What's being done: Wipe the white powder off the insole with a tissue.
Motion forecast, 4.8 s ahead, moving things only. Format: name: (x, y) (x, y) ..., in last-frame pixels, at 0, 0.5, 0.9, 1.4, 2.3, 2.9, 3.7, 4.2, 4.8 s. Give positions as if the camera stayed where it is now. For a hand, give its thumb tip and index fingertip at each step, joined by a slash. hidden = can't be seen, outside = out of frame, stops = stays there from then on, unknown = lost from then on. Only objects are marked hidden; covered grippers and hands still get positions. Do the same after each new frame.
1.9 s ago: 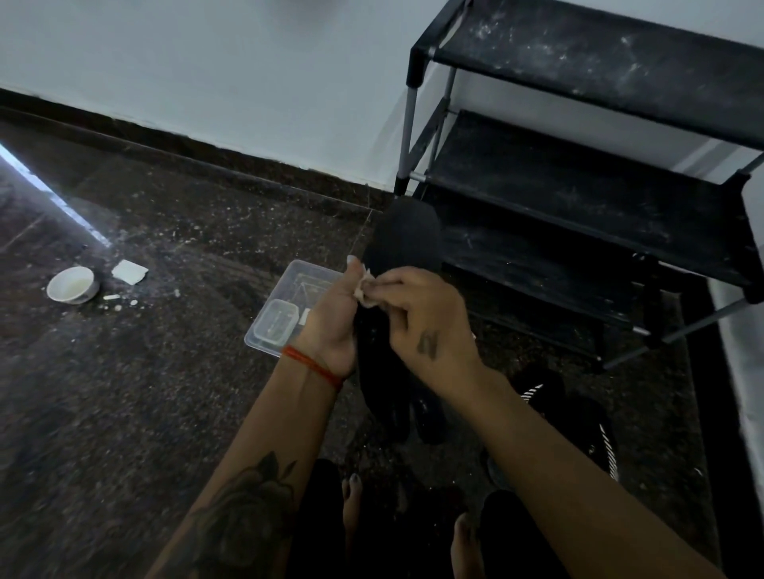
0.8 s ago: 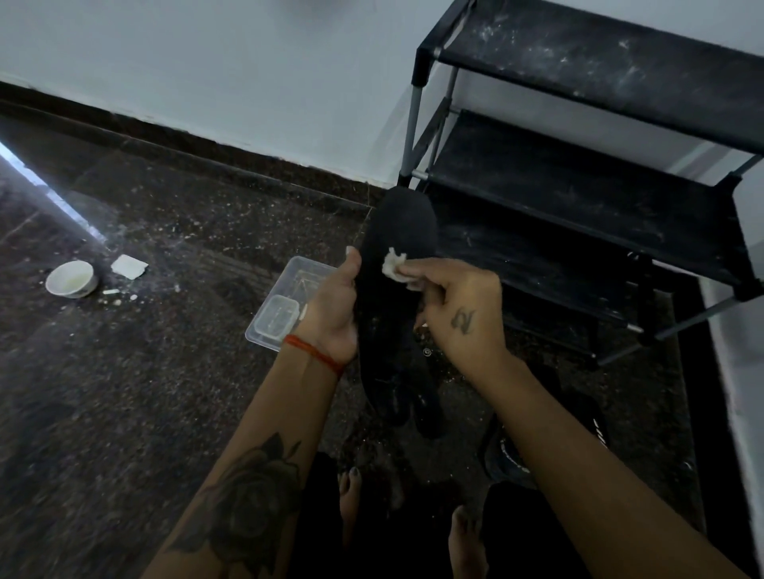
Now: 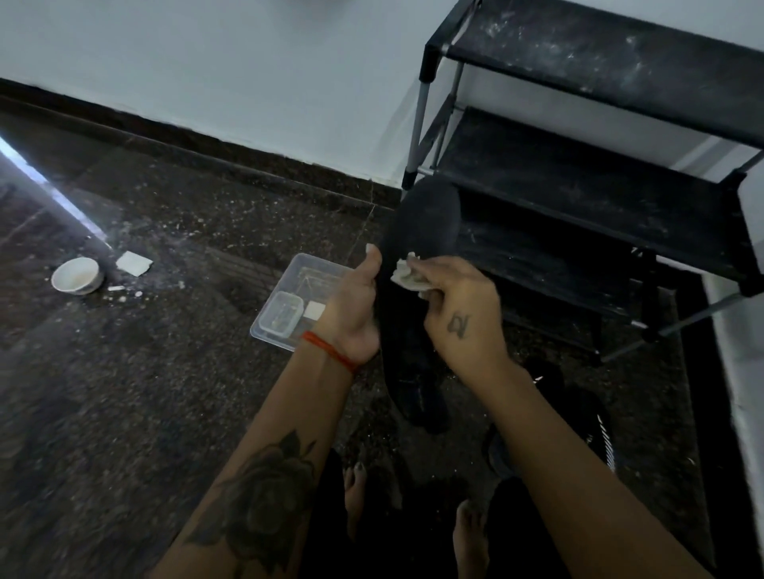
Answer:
black shoe insole: (406, 302) (406, 295) (419, 303) (416, 299) (406, 314) (410, 298) (412, 275) (407, 269) (408, 265)
crumpled white tissue: (408, 275) (427, 314) (426, 255) (434, 264) (393, 293) (432, 290) (413, 310) (383, 313) (387, 307)
left hand: (375, 246)/(429, 268) (373, 246)/(423, 257) (393, 251)/(445, 266) (388, 244)/(441, 262) (385, 248)/(433, 273) (387, 237)/(442, 261) (379, 242)/(436, 260) (375, 245)/(424, 258) (370, 242)/(422, 259)
right hand: (435, 288)/(408, 258) (432, 298)/(419, 301) (450, 264)/(435, 243) (463, 278)/(437, 257) (415, 300)/(392, 286) (440, 293)/(428, 281) (435, 313)/(415, 307) (406, 310)/(385, 310) (400, 302)/(380, 299)

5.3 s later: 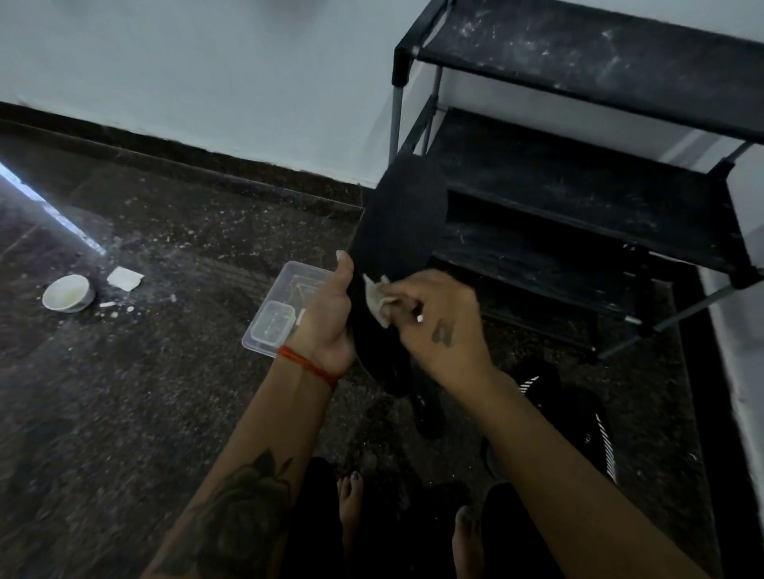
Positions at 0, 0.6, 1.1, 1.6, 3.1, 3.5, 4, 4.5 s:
black shoe insole: (389, 267) (379, 273) (399, 257) (385, 257) (370, 262) (360, 261) (372, 270) (368, 268)
crumpled white tissue: (378, 300) (394, 295) (385, 287) (395, 285) (361, 315) (392, 320) (370, 319) (362, 319)
left hand: (347, 251)/(400, 263) (349, 252)/(399, 260) (368, 254)/(420, 277) (355, 247)/(402, 256) (335, 246)/(398, 264) (324, 244)/(385, 254) (338, 253)/(390, 262) (331, 250)/(386, 261)
right hand: (395, 303)/(380, 292) (401, 295)/(398, 295) (395, 286)/(387, 283) (420, 289)/(398, 280) (373, 321)/(359, 315) (414, 314)/(392, 312) (393, 323)/(365, 319) (384, 326)/(361, 328)

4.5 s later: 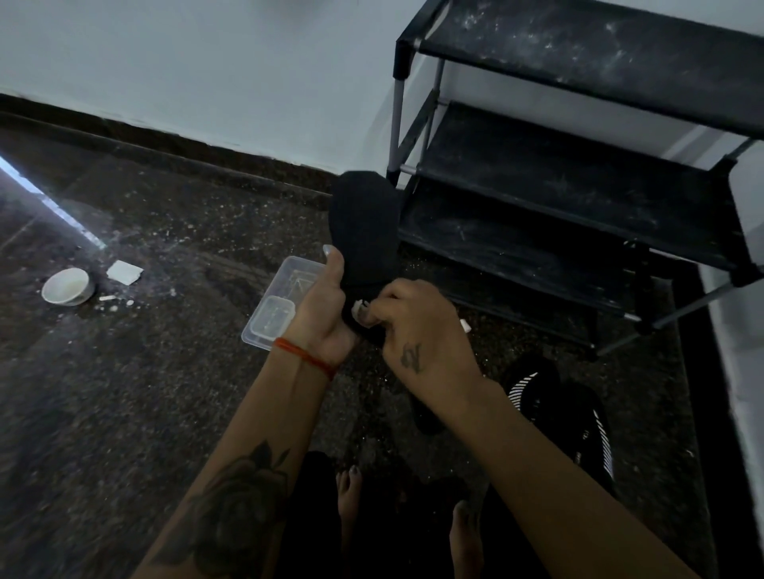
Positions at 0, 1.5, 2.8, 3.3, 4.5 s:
black shoe insole: (368, 263) (377, 260) (391, 287) (388, 348) (348, 364)
crumpled white tissue: (362, 313) (427, 282) (421, 273) (406, 331) (361, 375)
left hand: (331, 244)/(386, 255) (350, 248)/(389, 253) (365, 289)/(385, 266) (372, 357)/(383, 340) (345, 387)/(332, 387)
right hand: (384, 320)/(361, 322) (435, 280)/(423, 278) (422, 275)/(415, 270) (405, 333)/(403, 329) (360, 379)/(359, 378)

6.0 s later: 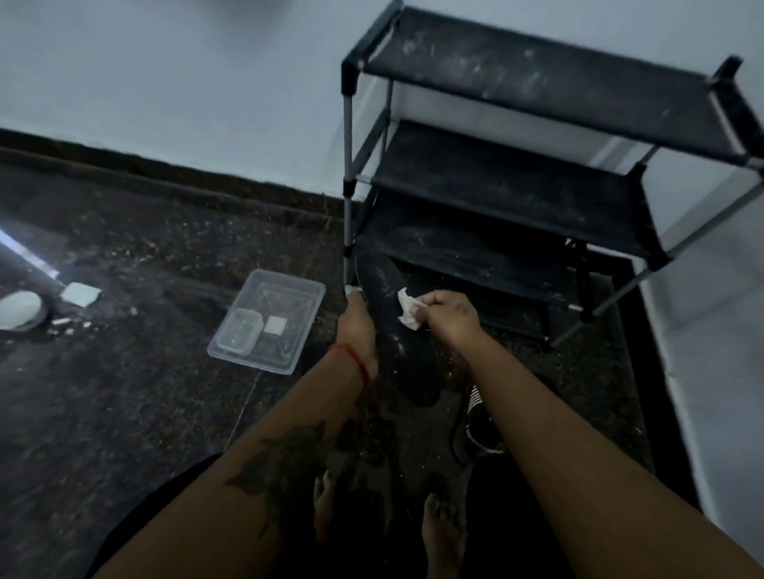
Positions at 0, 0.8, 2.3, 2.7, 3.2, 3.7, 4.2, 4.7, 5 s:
black shoe insole: (394, 328) (387, 355) (398, 376) (400, 369) (390, 362) stops
crumpled white tissue: (409, 309) (421, 282) (376, 271) (394, 262) (408, 257) (385, 304) (365, 269) (403, 258) (367, 299)
left hand: (353, 285)/(392, 305) (337, 253)/(408, 264) (360, 272)/(405, 279) (360, 268)/(408, 280) (353, 266)/(402, 281) (349, 262)/(396, 275) (354, 261)/(400, 275) (353, 257)/(407, 273) (341, 253)/(396, 272)
right hand: (410, 310)/(408, 308) (432, 285)/(427, 279) (392, 288)/(373, 275) (408, 285)/(390, 268) (429, 274)/(409, 259) (413, 303)/(385, 295) (388, 292)/(363, 266) (412, 277)/(397, 253) (390, 311)/(364, 299)

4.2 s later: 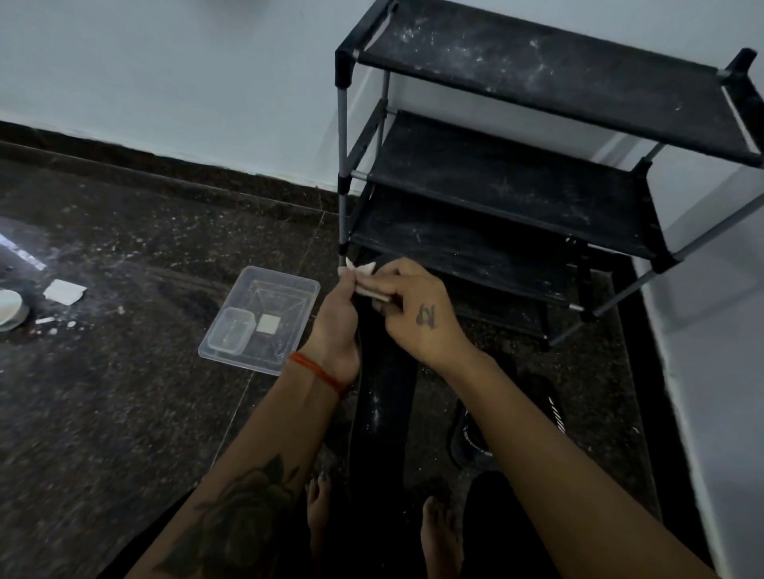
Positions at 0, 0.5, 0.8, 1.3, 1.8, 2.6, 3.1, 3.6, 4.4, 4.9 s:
black shoe insole: (386, 382) (388, 379) (385, 378) (392, 379) (390, 379) (380, 375) (376, 373) (384, 367) (381, 342) (376, 346)
crumpled white tissue: (361, 277) (401, 265) (363, 310) (405, 256) (372, 263) (382, 293) (355, 304) (398, 299) (381, 324) (361, 314)
left hand: (349, 268)/(397, 283) (348, 263)/(405, 281) (335, 260)/(394, 280) (351, 262)/(409, 279) (360, 261)/(411, 280) (344, 255)/(396, 274) (338, 258)/(389, 276) (348, 254)/(400, 271) (342, 259)/(397, 271) (342, 261)/(393, 280)
right hand: (385, 301)/(359, 274) (410, 285)/(394, 259) (387, 322)/(360, 309) (412, 289)/(396, 263) (383, 282)/(368, 276) (396, 297)/(379, 284) (363, 316)/(349, 304) (398, 304)/(399, 303) (408, 320)/(378, 316) (367, 326)/(351, 318)

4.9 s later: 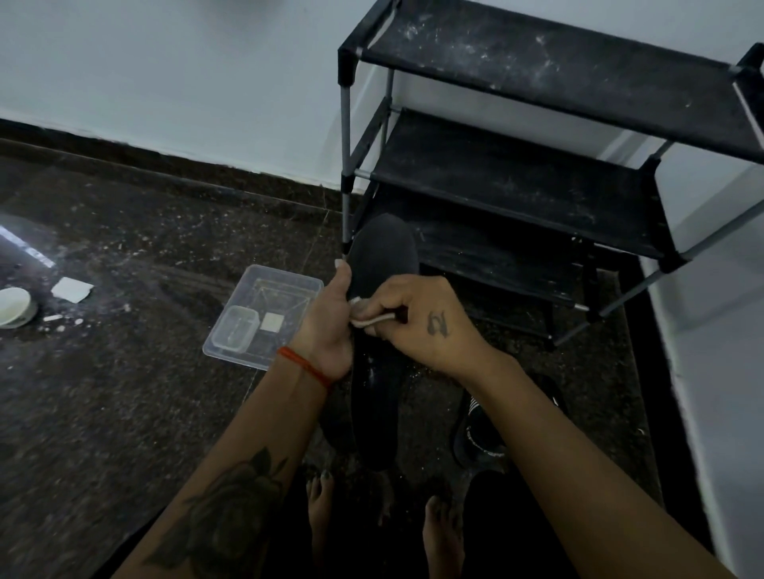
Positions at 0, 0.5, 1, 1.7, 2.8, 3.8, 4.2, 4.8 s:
black shoe insole: (378, 346) (381, 336) (383, 317) (381, 300) (383, 291) (381, 288) stops
crumpled white tissue: (363, 314) (405, 287) (371, 293) (368, 306) (371, 306) (392, 317) (364, 325) (365, 323)
left hand: (344, 260)/(395, 280) (353, 251)/(412, 272) (360, 267)/(413, 288) (358, 264)/(411, 287) (362, 261)/(414, 287) (352, 258)/(403, 273) stops
right hand: (369, 326)/(353, 318) (399, 286)/(401, 288) (377, 305)/(367, 296) (378, 318)/(365, 315) (375, 326)/(367, 310) (417, 318)/(390, 318) (371, 339)/(356, 327) (371, 332)/(355, 325)

